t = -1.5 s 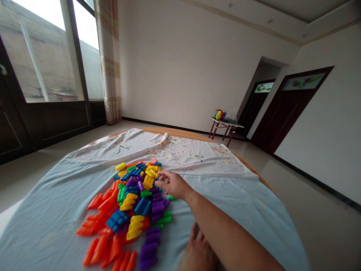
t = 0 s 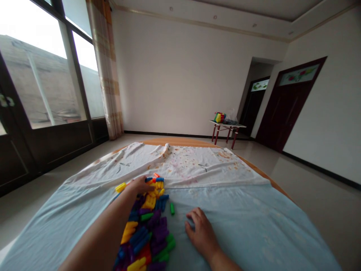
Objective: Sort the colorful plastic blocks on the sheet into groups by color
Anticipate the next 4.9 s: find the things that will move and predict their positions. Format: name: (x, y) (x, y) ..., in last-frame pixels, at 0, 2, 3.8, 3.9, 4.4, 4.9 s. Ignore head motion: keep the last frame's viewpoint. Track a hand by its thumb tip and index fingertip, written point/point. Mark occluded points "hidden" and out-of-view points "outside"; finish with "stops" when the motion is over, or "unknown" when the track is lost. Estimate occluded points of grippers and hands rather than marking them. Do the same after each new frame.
pile of colorful plastic blocks: (146, 224) (147, 231) (139, 228) stops
yellow plastic block: (121, 187) (121, 187) (111, 181) (110, 180) (124, 175) hidden
left hand: (153, 184)/(148, 181) (164, 194)/(162, 183) (109, 183)/(107, 183) (107, 183)/(107, 177) (124, 175)/(123, 174) (164, 180)/(163, 175)

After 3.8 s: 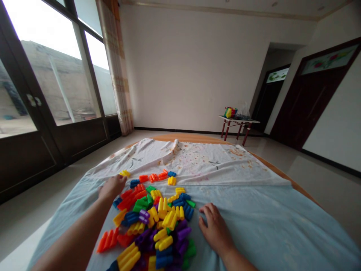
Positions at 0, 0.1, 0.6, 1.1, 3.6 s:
yellow plastic block: (125, 174) (124, 173) (136, 169) hidden hidden
light blue and white sheet: (212, 197) (212, 197) (212, 197) (212, 197) (208, 208)
left hand: (124, 176)/(122, 176) (121, 176)/(121, 170) (136, 168)/(136, 168) (175, 175)/(173, 169) (108, 228)/(106, 217)
right hand: (203, 217)/(199, 213) (202, 217)/(198, 214) (203, 217)/(198, 214) (202, 216)/(198, 213) (232, 221)/(231, 208)

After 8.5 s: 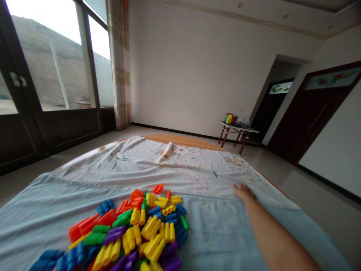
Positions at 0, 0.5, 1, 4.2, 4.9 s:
light blue and white sheet: (203, 222) (210, 227) (213, 233) (207, 254) (211, 258)
right hand: (235, 183)/(238, 184) (276, 219)/(280, 215) (306, 262)/(306, 248) outside/(245, 249) outside/(243, 250)

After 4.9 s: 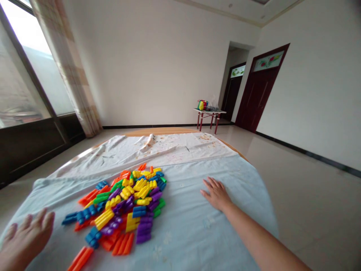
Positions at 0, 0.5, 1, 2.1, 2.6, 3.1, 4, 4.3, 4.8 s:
pile of colorful plastic blocks: (121, 207) (121, 207) (121, 207) (126, 202) (130, 202) (128, 202) (131, 203) (127, 208) (127, 208)
right hand: (201, 191)/(203, 181) (211, 189)/(214, 180) (210, 189)/(210, 181) (184, 198)/(179, 199) (184, 197)/(178, 199) (183, 198)/(178, 199) (183, 198)/(178, 200) (183, 198)/(179, 200) (178, 197)/(175, 198)

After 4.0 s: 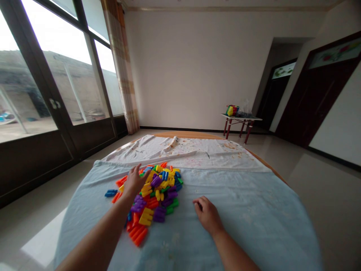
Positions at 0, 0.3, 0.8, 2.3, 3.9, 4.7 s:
pile of colorful plastic blocks: (151, 194) (148, 197) (148, 197) (163, 200) (181, 195) (189, 186)
left hand: (148, 171)/(140, 165) (112, 183)/(108, 181) (97, 196)/(96, 194) (101, 195)/(100, 190) (104, 189)/(103, 191) (123, 184)/(120, 178)
right hand: (197, 203)/(192, 204) (197, 204)/(192, 205) (192, 201)/(189, 201) (177, 193)/(179, 189) (160, 205)/(160, 199) (138, 180)/(141, 174)

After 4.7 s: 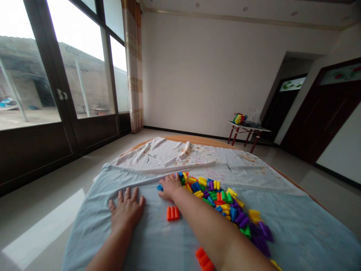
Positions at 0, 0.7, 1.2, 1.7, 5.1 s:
pile of colorful plastic blocks: (221, 207) (225, 209) (218, 221) (218, 226) (224, 224)
left hand: (141, 196)/(136, 188) (141, 195)/(136, 187) (141, 196)/(135, 188) (142, 195)/(136, 187) (209, 244)/(204, 226)
right hand: (158, 193)/(161, 184) (165, 229)/(162, 215) (178, 180)/(180, 173) (194, 187)/(194, 181) (230, 236)/(226, 203)

